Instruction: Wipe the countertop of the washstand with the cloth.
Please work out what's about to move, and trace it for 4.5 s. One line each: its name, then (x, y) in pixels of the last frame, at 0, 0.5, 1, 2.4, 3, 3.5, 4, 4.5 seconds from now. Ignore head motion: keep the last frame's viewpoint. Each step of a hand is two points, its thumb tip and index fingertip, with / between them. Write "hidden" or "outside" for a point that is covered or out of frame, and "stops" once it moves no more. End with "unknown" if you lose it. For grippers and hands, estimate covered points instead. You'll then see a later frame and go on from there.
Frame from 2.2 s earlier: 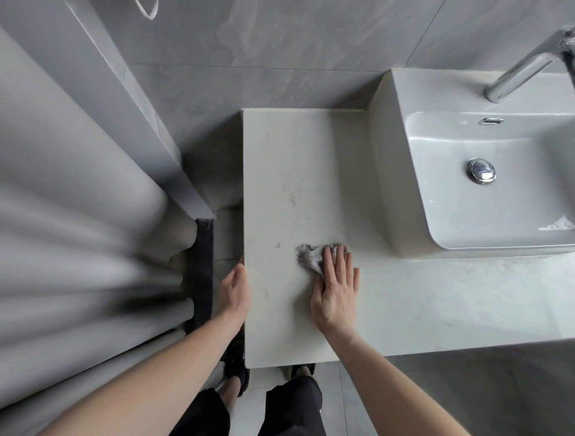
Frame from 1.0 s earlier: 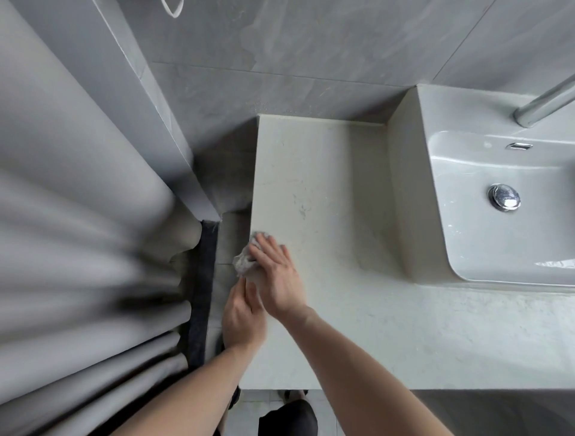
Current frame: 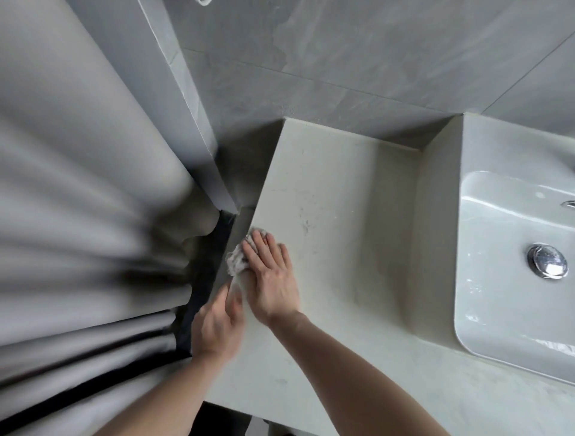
small grey cloth: (241, 256) (361, 234) (251, 226) (286, 202) (335, 161) (312, 165) (380, 147) (275, 137)
left hand: (236, 286)/(234, 280) (236, 289)/(234, 287) (236, 289)/(236, 283) (236, 291)/(237, 293) (236, 292)/(234, 299) (236, 291)/(236, 291) (235, 293)/(232, 299) (235, 292)/(231, 298)
right hand: (249, 269)/(249, 239) (373, 249)/(378, 227) (262, 243)/(262, 213) (294, 220)/(300, 194) (329, 177)/(353, 160) (315, 180)/(326, 159) (366, 159)/(395, 153) (273, 149)/(285, 125)

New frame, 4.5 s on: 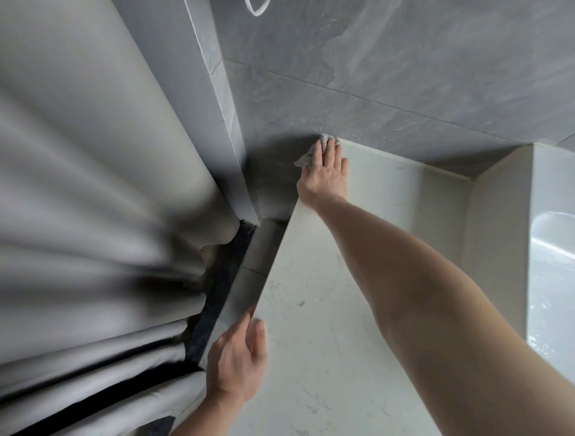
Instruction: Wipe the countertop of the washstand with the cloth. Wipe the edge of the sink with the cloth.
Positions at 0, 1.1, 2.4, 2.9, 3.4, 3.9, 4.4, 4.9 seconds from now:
small grey cloth: (311, 155) (289, 248) (389, 373) (293, 335) outside (415, 423) outside outside
left hand: (259, 322)/(251, 325) (261, 322)/(258, 311) (258, 319)/(251, 320) (255, 318)/(257, 317) (255, 323)/(256, 318) (256, 322)/(255, 322) outside outside
right hand: (308, 167)/(322, 143) (294, 265)/(298, 231) (381, 400)/(412, 372) (301, 360)/(311, 323) outside outside/(445, 434) outside outside

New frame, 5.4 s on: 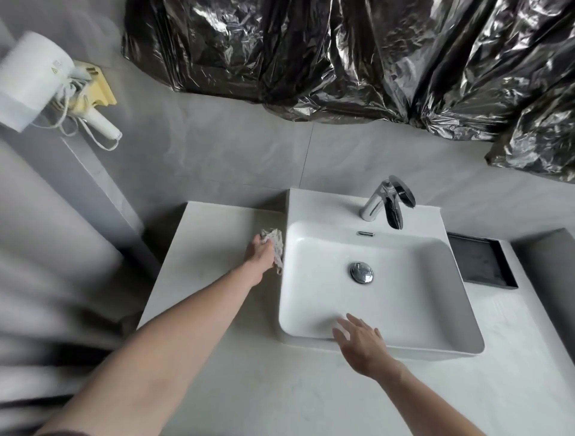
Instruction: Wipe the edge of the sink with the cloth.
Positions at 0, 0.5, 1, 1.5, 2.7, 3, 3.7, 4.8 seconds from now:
small grey cloth: (273, 245) (283, 199) (281, 249) (297, 202) (292, 214) (290, 200) (281, 277) (276, 297)
left hand: (269, 243)/(274, 239) (289, 200)/(289, 205) (288, 247)/(295, 252) (323, 228)/(319, 205) (297, 216)/(288, 216) (293, 200)/(288, 208) (286, 274)/(291, 290) (284, 294)/(288, 307)
right hand: (337, 327)/(336, 315) (339, 326)/(330, 323) (338, 326)/(330, 323) (338, 328)/(333, 330) (338, 328)/(331, 329) (339, 328)/(331, 327) (337, 330)/(328, 333) (339, 329)/(329, 324)

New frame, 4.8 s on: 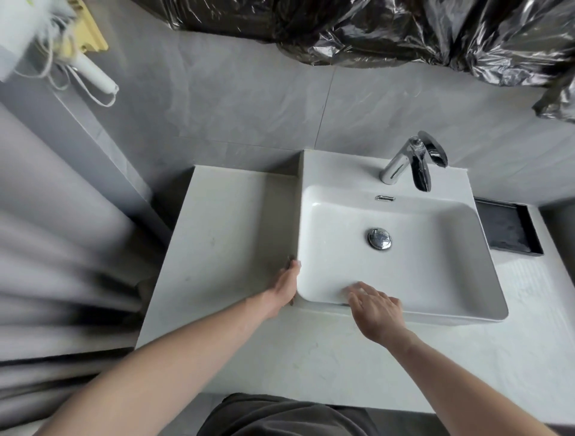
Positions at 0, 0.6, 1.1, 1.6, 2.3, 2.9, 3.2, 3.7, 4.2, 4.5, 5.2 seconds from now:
small grey cloth: (292, 263) (324, 310) (340, 316) (311, 308) (320, 311) (377, 318) (323, 315) (406, 323) (412, 324) (477, 331) (523, 299)
left hand: (300, 260)/(303, 273) (314, 293)/(330, 312) (301, 288)/(299, 293) (300, 270)/(301, 267) (302, 269)/(298, 267) (301, 268)/(298, 265) (301, 270)/(298, 265) (299, 270)/(301, 267) (296, 269)/(296, 266) (298, 284)/(286, 274) (362, 299)/(297, 263)
right hand: (358, 295)/(346, 290) (343, 357)/(342, 337) (343, 319)/(342, 306) (319, 308)/(311, 289) (322, 306)/(333, 302) (375, 312)/(383, 308) (323, 313)/(328, 307) (410, 320)/(416, 317) (420, 324)/(413, 314) (479, 329)/(482, 321) (509, 313)/(504, 298)

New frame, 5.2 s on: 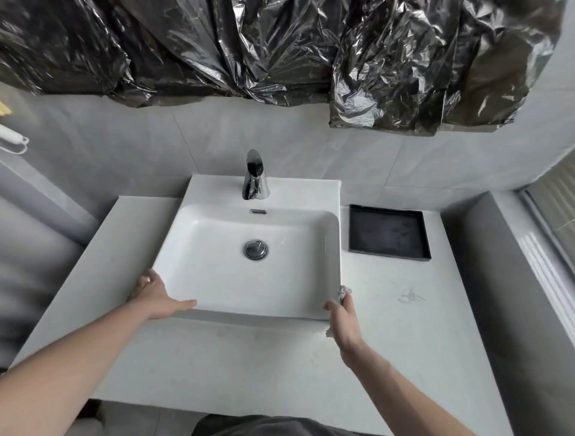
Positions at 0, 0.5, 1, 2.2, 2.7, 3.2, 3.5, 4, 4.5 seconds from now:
small grey cloth: (342, 296) (338, 223) (324, 187) (344, 248) (343, 198) (343, 241) (346, 278) (345, 252) (338, 323)
left hand: (198, 301)/(145, 270) (202, 298)/(146, 257) (200, 301)/(156, 246) (201, 301)/(155, 246) (203, 300)/(156, 245) (203, 299)/(156, 246) stops
right hand: (327, 309)/(326, 295) (328, 239)/(331, 226) (304, 211)/(311, 188) (332, 266)/(344, 239) (326, 207)/(330, 200) (329, 240)/(334, 234) (333, 284)/(335, 270) (331, 247)/(331, 245) (337, 303)/(334, 326)

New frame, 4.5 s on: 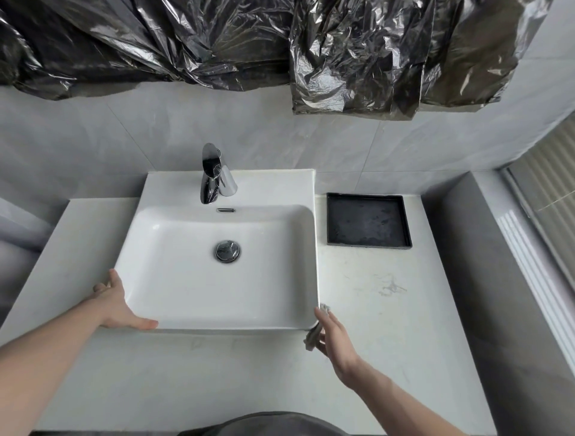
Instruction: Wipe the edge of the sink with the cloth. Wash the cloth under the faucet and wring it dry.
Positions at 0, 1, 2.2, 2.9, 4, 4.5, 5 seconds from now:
small grey cloth: (315, 331) (258, 334) (124, 321) (109, 283) (120, 283) (175, 250) (190, 240)
left hand: (163, 322)/(104, 265) (156, 327)/(102, 270) (121, 314)/(110, 273) (95, 271)/(94, 273) (122, 234)/(113, 242) (169, 251)/(154, 247) (192, 213)/(194, 220)
right hand: (314, 311)/(312, 333) (270, 315)/(263, 323) (134, 319)/(117, 325) (121, 275)/(107, 292) (142, 270)/(152, 263) (201, 221)/(196, 226) (215, 172)/(209, 176)

